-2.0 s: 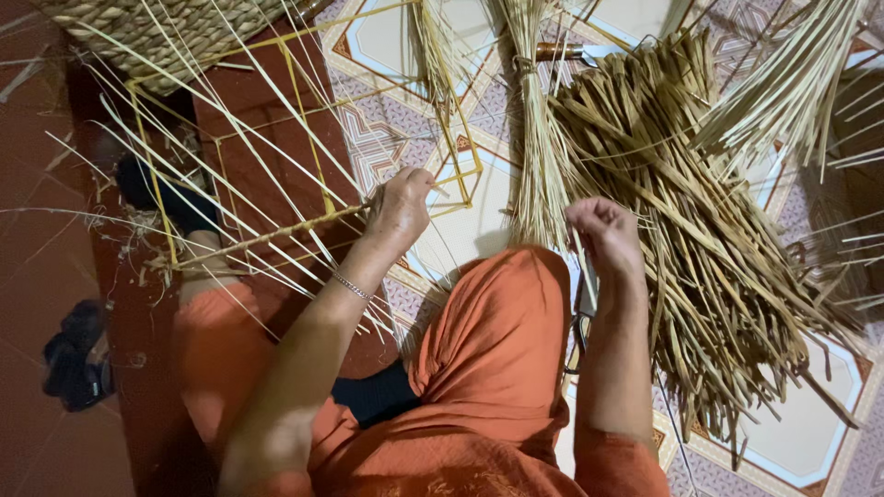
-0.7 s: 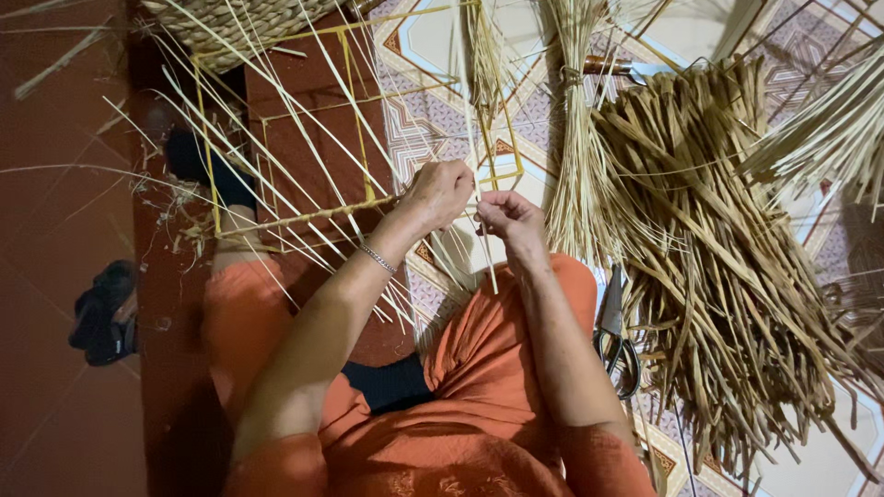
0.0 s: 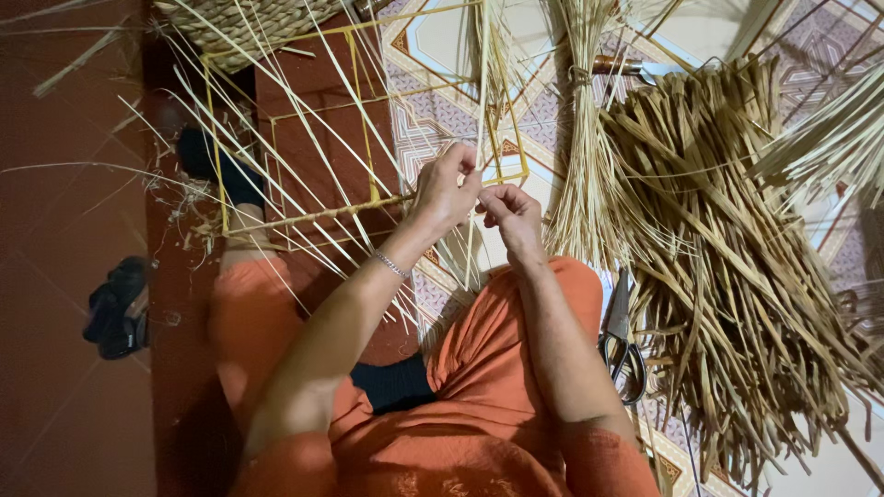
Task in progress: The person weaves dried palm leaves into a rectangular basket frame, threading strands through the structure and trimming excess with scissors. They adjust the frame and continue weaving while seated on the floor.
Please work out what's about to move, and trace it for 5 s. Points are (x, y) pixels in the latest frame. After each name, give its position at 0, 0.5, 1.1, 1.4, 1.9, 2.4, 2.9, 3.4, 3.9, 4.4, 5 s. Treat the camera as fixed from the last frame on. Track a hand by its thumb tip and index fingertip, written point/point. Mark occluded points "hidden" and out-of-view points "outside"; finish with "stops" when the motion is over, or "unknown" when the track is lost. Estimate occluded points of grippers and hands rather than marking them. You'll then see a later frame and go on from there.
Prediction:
yellow wire basket frame: (363, 121) (364, 122) (365, 123) (365, 124) (369, 118) (368, 119) (366, 114) (352, 112) (390, 117) (394, 112) (394, 107)
thin pale strip: (481, 138) (459, 105) (471, 130) (474, 132) (470, 132) (471, 126) (475, 127) (468, 117) (459, 107) (466, 101) (468, 96)
left hand: (478, 166)/(477, 162) (447, 82)/(444, 78) (478, 123)/(473, 127) (481, 164)/(478, 156) (479, 162)/(477, 163) (481, 173)/(473, 174) (485, 175)/(480, 181) (469, 169)/(468, 172) (482, 171)/(476, 172) (490, 171)/(483, 173) (491, 168)/(486, 170)
right hand: (484, 196)/(482, 195) (488, 193)/(488, 192) (487, 193)/(488, 194) (489, 193)/(488, 194) (488, 190)/(489, 190) (491, 189)/(491, 190) (492, 187)/(490, 189) (520, 197)/(522, 188) (732, 305)/(736, 305) (704, 299)/(707, 302) (694, 321)/(692, 307)

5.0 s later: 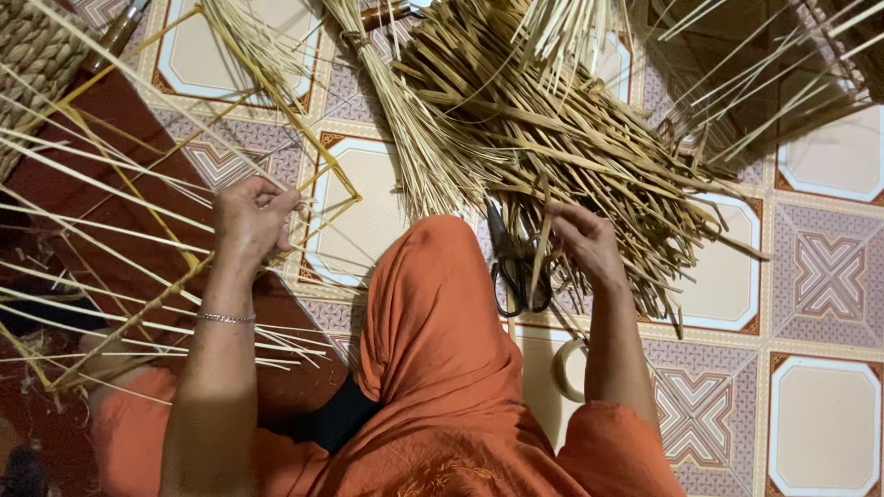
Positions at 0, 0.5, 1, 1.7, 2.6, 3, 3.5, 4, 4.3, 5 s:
yellow wire basket frame: (141, 197) (140, 204) (132, 199) (117, 205) (117, 218) (121, 216) (115, 216) (122, 219) (121, 221) (118, 214)
thin pale strip: (218, 141) (218, 149) (210, 145) (221, 157) (232, 167) (245, 173) (234, 170) stops
brown dried leaf strand: hidden hidden (604, 144) (570, 145) (403, 385) (416, 386) (416, 390) (392, 375) (389, 369) (389, 366)
left hand: (295, 194)/(291, 198) (291, 198)/(288, 203) (291, 200)/(287, 203) (286, 203)/(283, 208) (285, 206)/(277, 216) (291, 207)/(287, 216) (287, 204)/(278, 214) (290, 205)/(281, 215) (287, 206)/(281, 215) (287, 203)/(278, 205)
right hand: (557, 220)/(550, 207) (604, 119)/(596, 126) (577, 122)/(581, 138) (515, 247)/(522, 235) (369, 338)/(355, 321) (325, 263)/(320, 262) (330, 259)/(329, 267) (307, 246)/(307, 253) (302, 237)/(300, 248) (298, 231)/(296, 241)

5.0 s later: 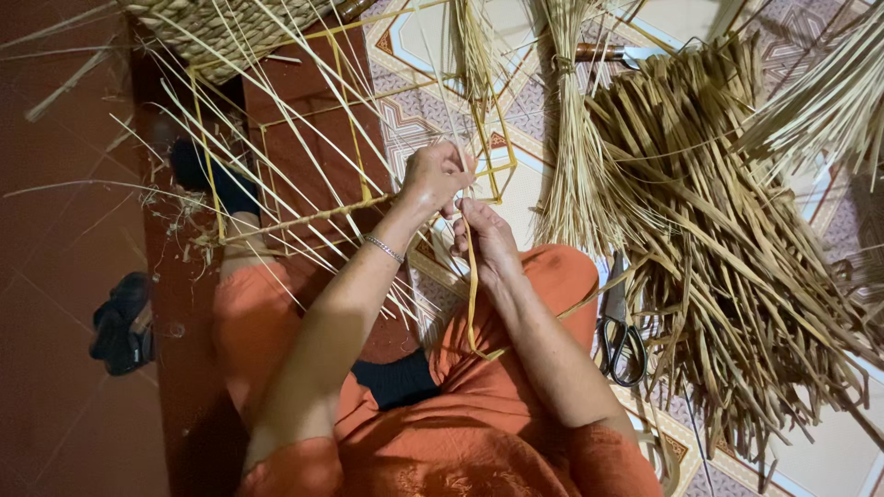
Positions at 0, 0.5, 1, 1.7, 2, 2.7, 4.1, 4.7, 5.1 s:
brown dried leaf strand: (481, 355) (511, 347) (536, 272) outside (469, 27) (467, 123) (544, 105) (522, 60) (447, 94)
left hand: (472, 176)/(464, 173) (469, 173)/(472, 169) (475, 180)/(475, 177) (475, 178)/(474, 173) (470, 179)/(471, 169) (470, 176)/(473, 181) (472, 183)/(474, 172) (476, 178)/(479, 177) (470, 191)/(485, 181)
right hand: (468, 202)/(459, 210) (494, 212)/(488, 195) (509, 131)/(503, 115) outside outside (512, 183)/(509, 187) (579, 105)/(558, 121) (528, 48)/(522, 61) (438, 55)/(439, 55)

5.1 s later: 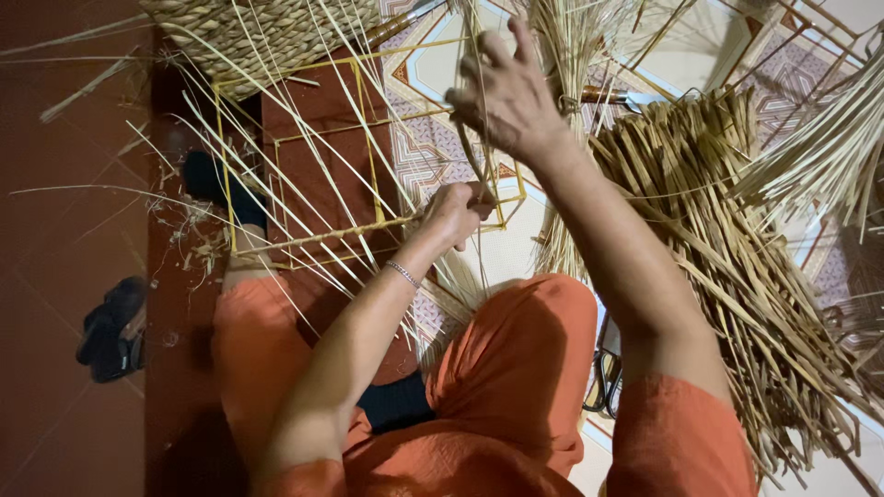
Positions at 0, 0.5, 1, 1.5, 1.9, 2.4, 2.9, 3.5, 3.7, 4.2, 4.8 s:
thin pale strip: (481, 152) (480, 149) (474, 143) (469, 142) (468, 140) (484, 142) (486, 150) (484, 145) (475, 143) (471, 136) (456, 133)
brown dried leaf strand: (463, 124) (462, 136) (459, 127) (501, 240) (604, 228) (522, 100) (526, 114) (449, 174) (459, 194) (477, 230) (473, 226)
left hand: (477, 216)/(492, 208) (485, 209)/(486, 211) (481, 201)/(481, 206) (482, 196)/(481, 194) (480, 199)/(479, 189) (486, 203)/(489, 168) (473, 214)/(498, 198) (487, 207)/(490, 203) (463, 204)/(461, 164) (232, 238)/(200, 228) (238, 225)/(245, 223)
right hand: (458, 88)/(459, 88) (500, 227)/(501, 210) (489, 229)/(492, 199) (510, 266)/(521, 264) (634, 236)/(619, 261) (525, 56)/(524, 85) (447, 85)/(476, 77) (494, 219)/(498, 208) (502, 210)/(501, 203) (495, 214)/(515, 185) (491, 214)/(516, 177)

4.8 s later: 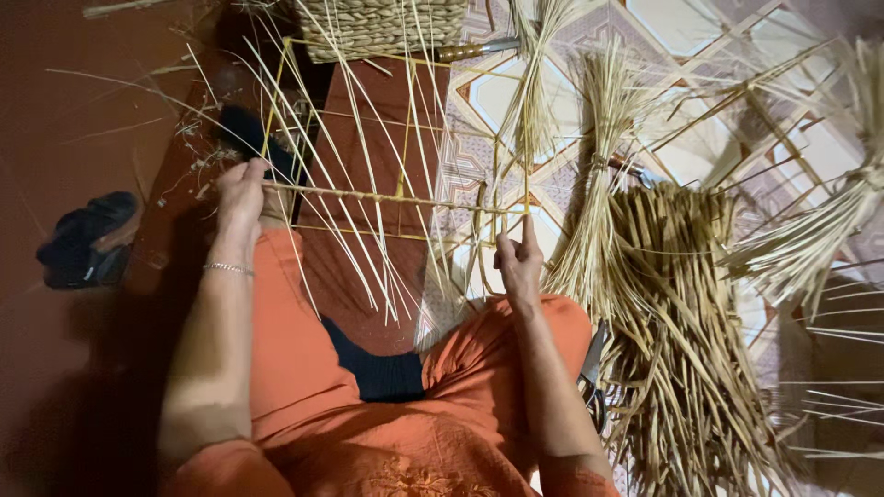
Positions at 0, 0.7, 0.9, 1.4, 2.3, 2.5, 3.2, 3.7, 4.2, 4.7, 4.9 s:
yellow wire basket frame: (401, 135) (333, 108) (318, 115) (334, 114) (347, 143) (349, 135) (343, 123) (354, 136) (363, 133) stops
thin pale strip: (495, 155) (444, 165) (437, 166) (432, 160) (434, 165) (441, 157) (440, 136) (454, 152) (467, 148) stops
brown dried leaf strand: (479, 242) (474, 273) (462, 278) (458, 270) (448, 260) (450, 262) (451, 313) (479, 373) (470, 361) stops
left hand: (262, 162)/(267, 162) (107, 181)/(128, 181) (70, 191)/(86, 187) (144, 186)/(156, 185) (185, 177)/(196, 184) (182, 182)/(190, 195) (436, 230)/(443, 226) (446, 226)/(446, 236) (452, 221)/(449, 229) (456, 219)/(455, 222) (457, 221)/(455, 223)
right hand: (501, 235)/(531, 212) (486, 237)/(523, 200) (468, 246)/(507, 205) (469, 245)/(509, 211) (450, 266)/(487, 239) (450, 265)/(491, 239) (454, 351)/(447, 358) (487, 437)/(485, 427) (554, 299)/(554, 296) (553, 293)/(555, 301) (559, 289)/(553, 294)

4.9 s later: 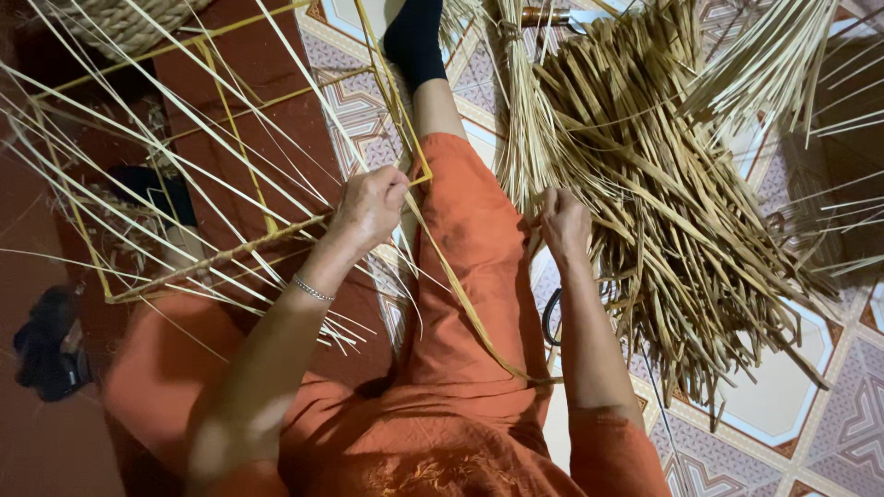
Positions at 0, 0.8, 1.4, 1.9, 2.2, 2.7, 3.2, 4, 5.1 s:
thin pale strip: (336, 124) (329, 127) (326, 131) (329, 127) (299, 138) (299, 138) (299, 138) (299, 138) (324, 135)
brown dried leaf strand: (472, 318) (469, 318) (468, 322) (468, 317) (462, 314) (462, 314) (462, 314) (462, 314) (462, 156)
thin pale strip: hidden hidden (526, 181) (504, 231) (446, 264) (393, 307) (282, 270) (352, 92) (371, 143)
thin pale strip: hidden hidden hidden (507, 209) (472, 220) (594, 159) hidden hidden hidden
left hand: (402, 183)/(402, 185) (402, 186)/(402, 187) (399, 190)/(400, 194) (411, 206)/(413, 187) (468, 222)/(471, 235) (407, 284)/(405, 289) (270, 255)/(259, 243) (361, 122)/(364, 112) (394, 181)/(393, 170)
right hand: (547, 192)/(544, 199) (535, 217)/(537, 207) (532, 210)/(532, 217) (507, 272)/(505, 275) (454, 351)/(450, 353) (556, 289)/(551, 287) (575, 227)/(592, 215) (487, 264)/(490, 252) (472, 114)/(442, 130)

